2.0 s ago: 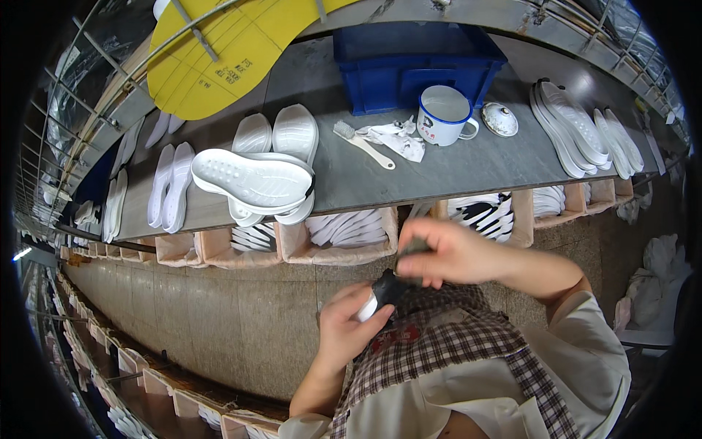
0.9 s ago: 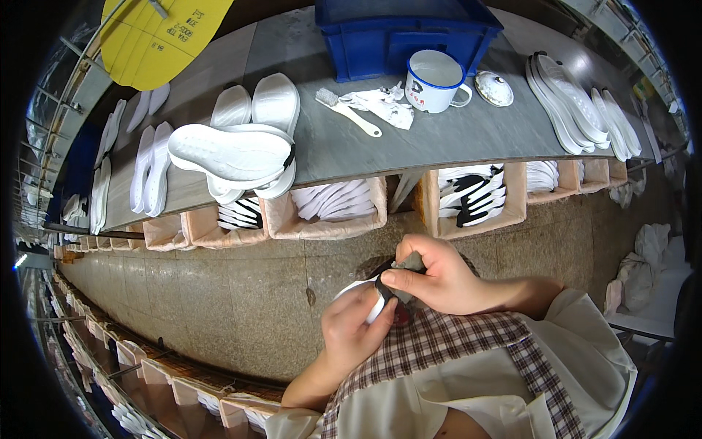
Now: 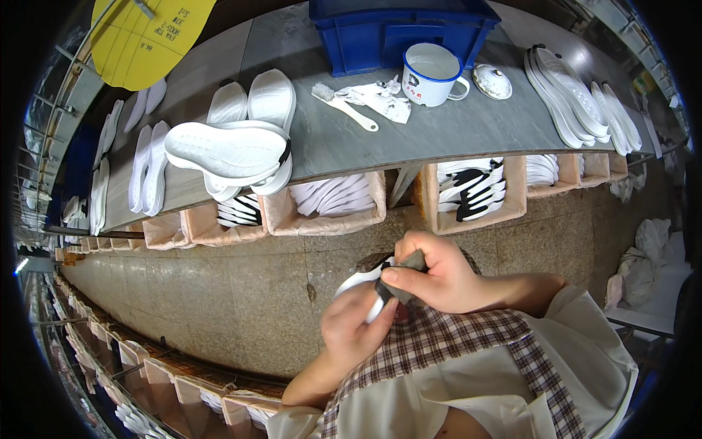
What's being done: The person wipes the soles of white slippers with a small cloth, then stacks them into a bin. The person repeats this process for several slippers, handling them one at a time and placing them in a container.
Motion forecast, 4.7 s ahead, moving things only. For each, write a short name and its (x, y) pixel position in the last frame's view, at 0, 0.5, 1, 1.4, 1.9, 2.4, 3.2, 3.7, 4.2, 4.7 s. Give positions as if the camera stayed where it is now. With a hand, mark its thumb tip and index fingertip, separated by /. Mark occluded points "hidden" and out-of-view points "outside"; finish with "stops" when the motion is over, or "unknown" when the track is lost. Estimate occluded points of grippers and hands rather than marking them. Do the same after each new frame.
white shoe sole with black tread: (375, 289) (373, 290) (374, 291) (378, 290) (376, 287) (375, 286) (373, 277) (356, 259) (355, 263) (344, 239)
small gray sandpaper piece: (409, 269) (408, 273) (409, 271) (416, 273) (410, 268) (410, 269) (423, 229) (447, 153) (456, 115) (456, 115)
small stained white cloth: (378, 100) (378, 100) (378, 100) (378, 100) (378, 100) (378, 100) (378, 100) (378, 100) (352, 76) (428, 232)
left hand: (391, 303)/(383, 286) (390, 306)/(383, 291) (391, 301)/(380, 287) (395, 304)/(385, 283) (391, 299)/(381, 281) (388, 302)/(380, 281) (372, 296)/(360, 276) (358, 275)/(347, 263) (359, 278)/(348, 268) (354, 257)/(338, 240)
right hand: (386, 274)/(402, 269) (381, 279)/(398, 271) (385, 281)/(401, 274) (391, 288)/(408, 274) (386, 283)/(403, 273) (384, 284)/(401, 273) (421, 228)/(416, 223) (439, 113)/(440, 102) (360, 85)/(358, 80) (390, 212)/(378, 201)

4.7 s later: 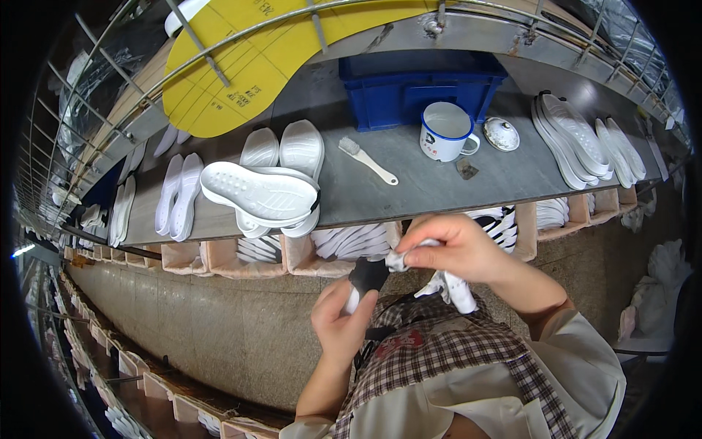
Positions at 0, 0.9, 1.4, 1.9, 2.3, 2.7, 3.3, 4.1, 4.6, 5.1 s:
white shoe sole with black tread: (365, 280) (369, 297) (358, 297) (348, 302) (342, 299) (347, 298) (315, 311) (226, 325) (229, 197) (223, 202)
small stained white cloth: (437, 274) (395, 277) (437, 224) (402, 277) (372, 300) (375, 296) (396, 164) (397, 143) stops
left hand: (373, 296)/(360, 281) (382, 301)/(371, 288) (362, 317)/(347, 299) (356, 321)/(341, 304) (359, 314)/(344, 302) (364, 313)/(350, 299) (324, 330)/(302, 317) (264, 339)/(247, 342) (297, 230)/(289, 203) (229, 215)/(223, 203)
right hand: (406, 258)/(396, 249) (381, 288)/(382, 278) (424, 210)/(423, 202) (388, 280)/(378, 262) (362, 313)/(354, 301) (366, 311)/(360, 300) (381, 163)/(378, 146) (352, 164)/(355, 157) (325, 167)/(322, 178) (294, 157)/(291, 157)

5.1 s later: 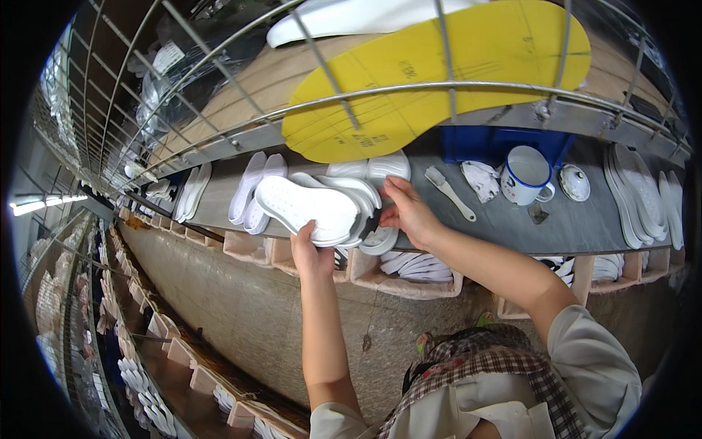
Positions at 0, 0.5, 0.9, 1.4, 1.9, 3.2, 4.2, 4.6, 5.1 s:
white shoe sole with black tread: (307, 209) (298, 275) (292, 297) (305, 299) (324, 287) (359, 280) (439, 295) (455, 304) (480, 312)
stacked pair of white soles with black tread: (355, 209) (305, 269) (290, 305) (311, 313) (341, 309) (387, 302) (472, 320) (491, 333) (507, 348)
left hand: (311, 222)/(306, 209) (303, 271)/(310, 255) (301, 284)/(313, 265) (321, 278)/(347, 260) (349, 273)/(374, 261) (381, 269)/(409, 261) (437, 273)/(469, 274) (456, 339)/(466, 268) (473, 368)/(481, 301)
right hand: (385, 182)/(380, 180) (314, 230)/(300, 211) (305, 259)/(300, 240) (340, 270)/(337, 245) (385, 275)/(386, 245) (441, 274)/(442, 242) (480, 339)/(459, 266) (491, 345)/(505, 275) (492, 365)/(521, 306)

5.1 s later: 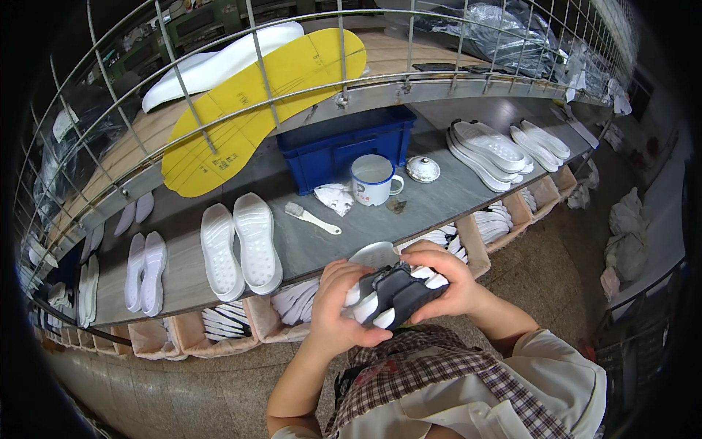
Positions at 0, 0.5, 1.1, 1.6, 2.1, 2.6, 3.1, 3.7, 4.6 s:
white shoe sole with black tread: (369, 283) (363, 280) (341, 298) (318, 322) (322, 325) (337, 314) (334, 320) (338, 316) (329, 332)
stacked pair of white soles with black tread: (407, 293) (400, 291) (378, 302) (352, 326) (355, 327) (368, 317) (366, 322) (368, 316) (357, 336)
small stained white cloth: (335, 198) (335, 198) (335, 198) (335, 198) (332, 184) (404, 172) (371, 180) (402, 157) (359, 311)
left hand: (396, 333)/(364, 273) (391, 331)/(353, 272) (369, 348)/(336, 284) (347, 344)/(316, 316) (352, 347)/(322, 330) (363, 336)/(332, 315) (362, 341)/(331, 326) (367, 336)/(337, 314) (366, 349)/(334, 332)
right hand: (411, 322)/(400, 259) (404, 318)/(393, 257) (384, 322)/(371, 267) (358, 218)/(353, 205) (340, 180)/(341, 177) (390, 165)/(388, 163) (370, 178)/(365, 175) (388, 148)/(379, 145) (375, 320)/(364, 313)

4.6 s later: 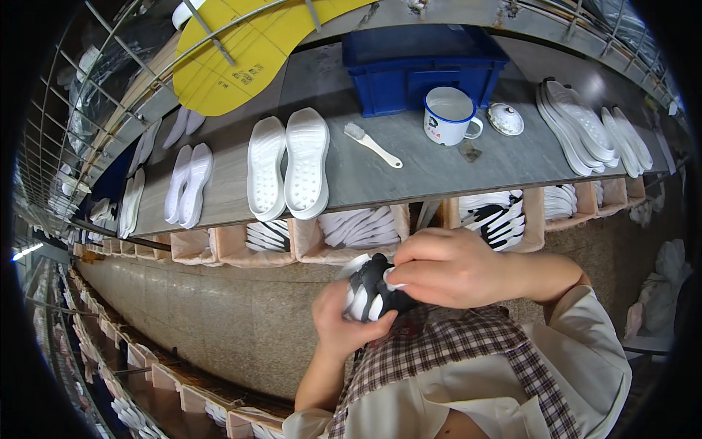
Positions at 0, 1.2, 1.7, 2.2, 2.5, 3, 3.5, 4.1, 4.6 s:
white shoe sole with black tread: (359, 282) (365, 284) (369, 284) (353, 283) (311, 286) (253, 163) (232, 151) (316, 290) (396, 280)
stacked pair of white soles with black tread: (387, 294) (389, 300) (392, 301) (389, 288) (344, 305) (271, 182) (265, 176) stops
small stained white cloth: (393, 280) (390, 276) (398, 280) (465, 209) (459, 233) (454, 247) (458, 248) (423, 240) (438, 269)
left hand: (392, 312)/(363, 284) (404, 313)/(373, 286) (410, 313)/(378, 285) (387, 313)/(352, 286) (348, 339)/(293, 302) (307, 206)/(299, 189) (262, 190)/(260, 183) (312, 320)/(301, 293) (397, 306)/(398, 277)
right hand: (409, 289)/(399, 280) (404, 283)/(400, 273) (409, 285)/(413, 275) (440, 206)/(442, 206) (434, 206)/(435, 221) (436, 223)/(433, 232) (442, 223)/(440, 226) (413, 238)/(398, 219) (425, 278)/(415, 259)

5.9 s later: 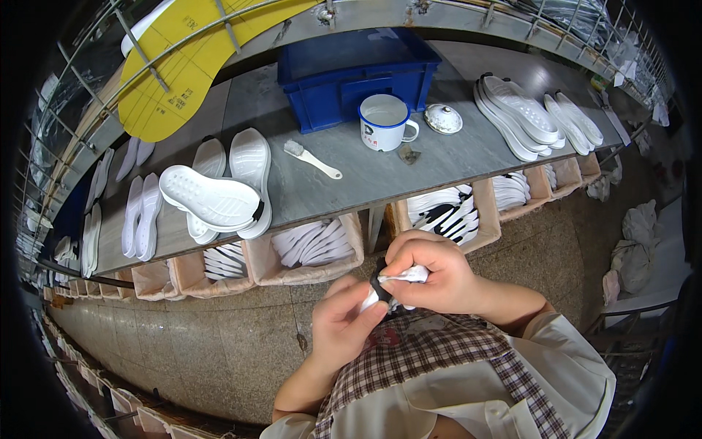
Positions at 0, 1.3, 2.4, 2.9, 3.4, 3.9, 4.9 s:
white shoe sole with black tread: (376, 291) (372, 291) (368, 274) (360, 275) (356, 290) (348, 302) (352, 302)
small gray sandpaper piece: (409, 155) (409, 155) (409, 155) (412, 155) (390, 259) (377, 287) (384, 292)
small stained white cloth: (409, 275) (401, 273) (463, 129) (448, 144) stops
left hand: (389, 309)/(383, 285) (381, 307)/(377, 287) (361, 301)/(357, 280) (358, 295)/(351, 283) (363, 312)/(354, 294) (363, 327)/(355, 308) (369, 331)/(360, 312)
right hand: (389, 286)/(391, 275) (380, 282)/(386, 272) (469, 109)/(468, 103) (410, 164)/(419, 157) (386, 273)/(376, 266) (364, 308)/(372, 288) (365, 307)/(376, 299)

